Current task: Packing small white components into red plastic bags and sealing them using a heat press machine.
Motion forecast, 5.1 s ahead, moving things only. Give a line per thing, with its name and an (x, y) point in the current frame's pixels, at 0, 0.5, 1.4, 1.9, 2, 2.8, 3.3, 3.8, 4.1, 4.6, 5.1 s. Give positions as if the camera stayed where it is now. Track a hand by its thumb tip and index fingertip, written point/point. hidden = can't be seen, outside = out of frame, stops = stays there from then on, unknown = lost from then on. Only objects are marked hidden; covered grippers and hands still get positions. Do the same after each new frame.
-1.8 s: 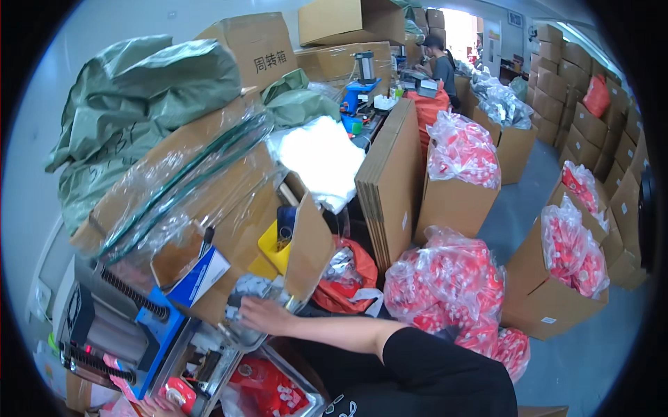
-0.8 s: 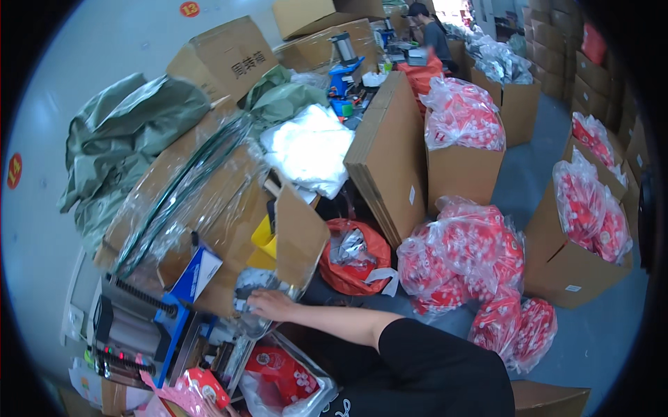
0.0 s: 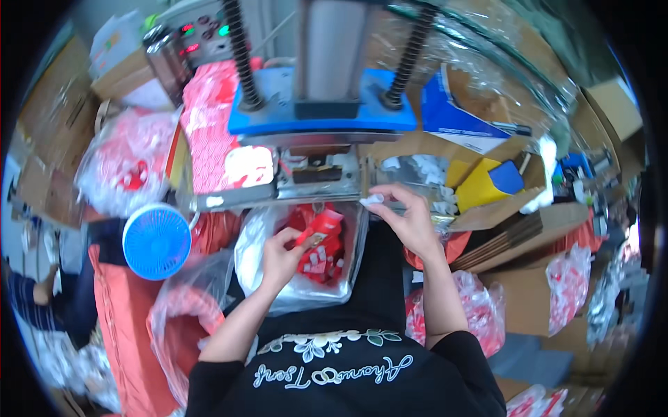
red printed pouch: (318, 229) (323, 221) (328, 207) hidden hidden hidden hidden hidden hidden hidden hidden
red printed pouch: (234, 162) (234, 162) (243, 186) (316, 236) (320, 226) (364, 218) (364, 218) hidden hidden hidden hidden
red printed pouch: hidden hidden hidden (235, 163) (235, 163) (235, 163) (283, 202) (323, 244) (324, 213) (318, 205) (318, 205)
red printed pouch: hidden hidden hidden hidden hidden hidden hidden (230, 164) (230, 164) (230, 164) (274, 209)
white plastic spout: (373, 199) (325, 178) hidden hidden hidden hidden hidden hidden hidden hidden hidden
white plastic spout: hidden hidden (399, 182) (333, 213) (331, 184) hidden hidden hidden hidden hidden hidden
white plastic spout: hidden hidden hidden hidden hidden hidden (404, 167) (338, 220) (324, 166) hidden hidden
white plastic spout: hidden hidden hidden hidden hidden hidden hidden hidden hidden (406, 187) (348, 197)
left hand: (309, 239)/(306, 238) (316, 216)/(317, 222) (249, 210)/(250, 201) (310, 237)/(309, 238) (311, 220)/(311, 223) (246, 194)/(233, 169) (268, 218)/(271, 209) (309, 244)/(309, 242) (312, 207)/(316, 209) (275, 180)/(260, 165) (279, 227)/(280, 224)
right hand: (372, 205)/(373, 192) (361, 193)/(364, 174) (396, 183)/(398, 175) (334, 218)/(331, 203) (357, 197)/(361, 179) (376, 185)/(374, 176) (401, 171)/(402, 160) (336, 225)/(334, 214) (372, 187)/(379, 166) (405, 190)/(404, 179) (351, 203)/(354, 188)

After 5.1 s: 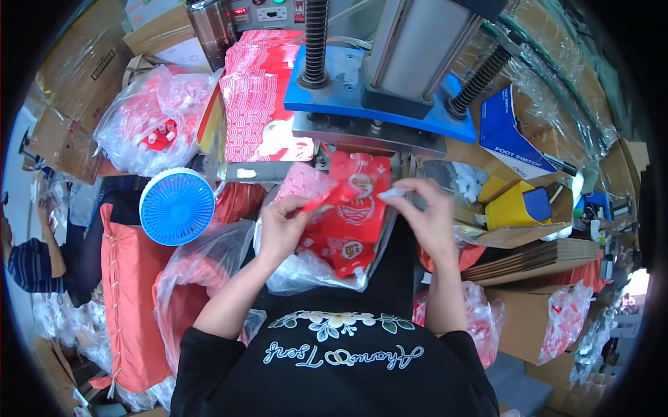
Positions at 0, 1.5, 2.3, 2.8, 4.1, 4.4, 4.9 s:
red printed pouch: (311, 191) (356, 197) hidden hidden hidden hidden hidden
red printed pouch: (267, 137) (311, 194) (357, 201) (364, 198) hidden hidden hidden
red printed pouch: hidden (268, 135) (268, 135) (282, 173) (364, 201) stops
red printed pouch: hidden hidden hidden hidden hidden (276, 145) (310, 182)
white plastic spout: hidden hidden hidden hidden (438, 174) (440, 187) (438, 189)
left hand: (312, 210)/(313, 207) (319, 214)/(316, 211) (350, 178)/(350, 183) (279, 193)/(282, 185) (280, 108)/(271, 91) (283, 126)/(268, 99) (304, 199)/(305, 194)
right hand: (394, 201)/(399, 186) (395, 202)/(397, 191) (432, 176)/(433, 168) (422, 185)/(425, 175) (439, 184)/(450, 168) (439, 188)/(442, 179) (435, 198)/(433, 180)

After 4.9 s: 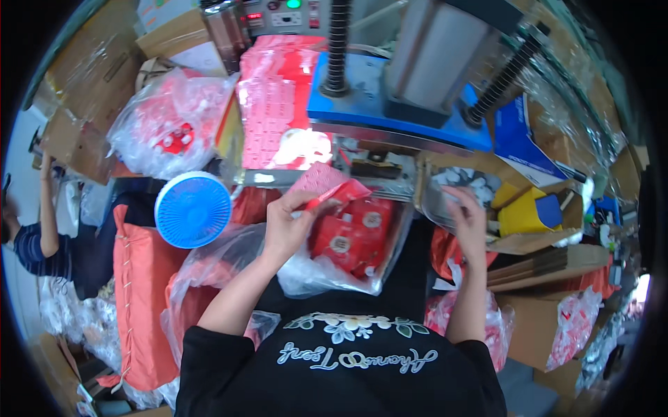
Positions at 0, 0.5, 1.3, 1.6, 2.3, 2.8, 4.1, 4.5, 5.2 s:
red printed pouch: (326, 188) (372, 233) (379, 199) (379, 199) hidden hidden hidden hidden hidden
red printed pouch: hidden (292, 146) (292, 157) (317, 180) (374, 206) (377, 196) hidden hidden hidden
red printed pouch: hidden hidden hidden (285, 145) (285, 145) (285, 145) (374, 206) (381, 200) hidden
red printed pouch: hidden hidden hidden hidden hidden hidden (285, 145) (293, 161) (369, 219)
white plastic spout: (451, 196) (393, 199) hidden hidden hidden hidden hidden hidden hidden
white plastic spout: hidden hidden (451, 206) (442, 203) (382, 160) hidden hidden hidden hidden
white plastic spout: hidden hidden hidden hidden hidden hidden hidden (462, 190) (383, 178)
left hand: (319, 205)/(320, 200) (361, 227)/(359, 229) (309, 189)/(299, 164) (307, 199)/(308, 192) (367, 195)/(368, 199) (327, 167)/(314, 150) (368, 182)/(369, 188) (295, 189)/(295, 178) (361, 214)/(359, 216)
right hand: (448, 205)/(446, 187) (394, 214)/(395, 185) (449, 207)/(451, 202) (442, 207)/(446, 194) (437, 180)/(442, 168) (441, 183)/(444, 173) (459, 196)/(462, 187) (461, 195)/(462, 182) (407, 193)/(411, 175)

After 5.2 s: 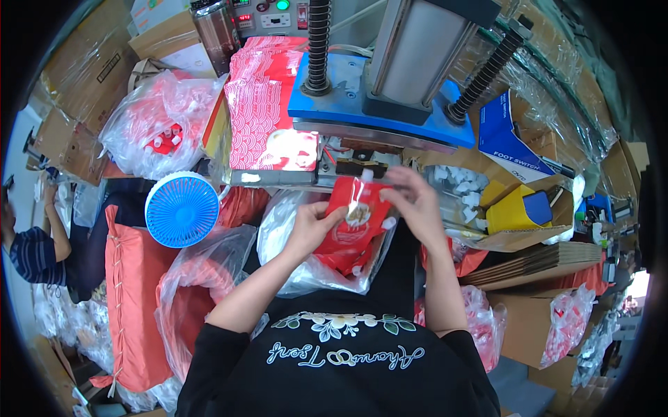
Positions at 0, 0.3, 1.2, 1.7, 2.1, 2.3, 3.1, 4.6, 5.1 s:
red printed pouch: (353, 217) (362, 202) (357, 199) hidden hidden hidden hidden hidden hidden
red printed pouch: (273, 145) (273, 145) (337, 229) (364, 203) (364, 201) (364, 201) hidden hidden hidden
red printed pouch: hidden hidden (273, 144) (273, 144) (273, 144) (277, 159) (366, 230) (362, 204) hidden
red printed pouch: hidden hidden hidden hidden hidden hidden (274, 140) (345, 230) (362, 205)
white plastic spout: hidden hidden hidden hidden hidden (449, 193) (390, 198) (366, 180) hidden
white plastic spout: hidden hidden hidden hidden hidden hidden hidden (366, 216) (365, 199)
left hand: (345, 212)/(344, 214) (353, 182)/(357, 190) (330, 236)/(328, 232) (352, 186)/(355, 190) (298, 175)/(286, 151) (270, 189)/(272, 182) (356, 229)/(354, 230) (326, 236)/(327, 232) (352, 188)/(354, 194)
right hand: (390, 191)/(394, 172) (440, 177)/(442, 168) (367, 224)/(366, 210) (460, 195)/(472, 186) (436, 185)/(438, 181) (452, 185)/(448, 187) (385, 206)/(383, 195) (371, 219)/(375, 205) (456, 185)/(467, 172)

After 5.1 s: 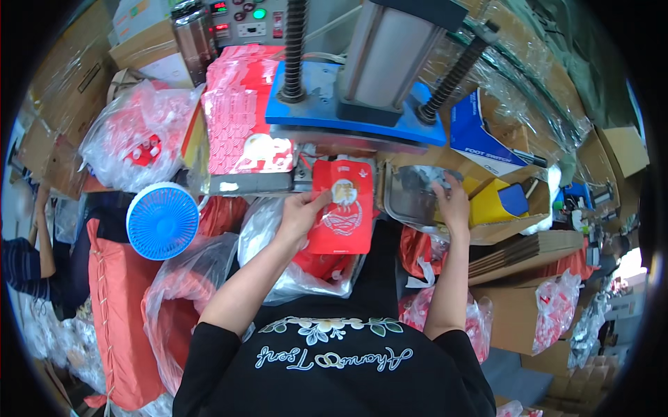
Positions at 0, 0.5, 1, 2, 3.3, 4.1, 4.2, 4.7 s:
red printed pouch: (250, 148) (258, 166) (324, 231) (342, 203) hidden hidden hidden hidden
red printed pouch: hidden hidden (252, 146) (256, 160) (341, 206) (364, 199) (377, 199) (343, 223)
white plastic spout: (343, 202) (342, 186) (340, 171) hidden hidden hidden hidden hidden
white plastic spout: hidden (414, 195) (348, 219) hidden hidden hidden hidden hidden
white plastic spout: hidden hidden hidden hidden hidden (321, 162) (331, 176) hidden
left hand: (330, 192)/(333, 198) (268, 200)/(261, 174) (316, 241)/(315, 237) (271, 189)/(260, 163) (321, 191)/(327, 195) (251, 146)/(245, 137) (256, 146)/(249, 139) (252, 153)/(246, 135)
right hand: (432, 183)/(443, 170) (413, 194)/(414, 184) (352, 222)/(354, 208) (402, 188)/(402, 181) (306, 269)/(307, 249) (408, 223)/(404, 222) (431, 190)/(432, 185) (400, 206)/(410, 183)

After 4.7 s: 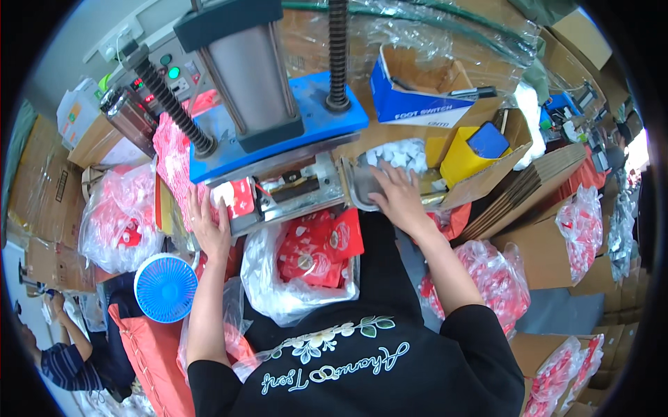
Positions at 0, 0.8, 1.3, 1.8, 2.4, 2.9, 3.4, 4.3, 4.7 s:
red printed pouch: (222, 200) (218, 203) (243, 211) (300, 256) (291, 229) (282, 231) (282, 231) hidden hidden
red printed pouch: hidden hidden (215, 194) (215, 194) (215, 194) (229, 209) (301, 253) (302, 217) (302, 217)
red printed pouch: hidden hidden hidden hidden hidden hidden (209, 198) (209, 198) (250, 227)
white plastic spout: hidden hidden (369, 189) (324, 227) hidden hidden (297, 216) hidden hidden
white plastic spout: hidden hidden hidden hidden hidden (382, 194) (324, 240) hidden hidden
left hand: (218, 200)/(206, 186) (236, 220)/(211, 199) (247, 233)/(243, 222) (306, 260)/(302, 257) (302, 213)/(308, 218) (247, 232)/(236, 217) (295, 261)/(294, 255) (253, 203)/(238, 193) (256, 243)/(255, 238)
right hand: (375, 194)/(375, 168) (370, 197)/(363, 186) (371, 194)/(367, 182) (327, 233)/(319, 216) (385, 192)/(389, 179) (385, 199)/(379, 184) (329, 234)/(327, 228) (371, 189)/(367, 182) (363, 196)/(357, 181)

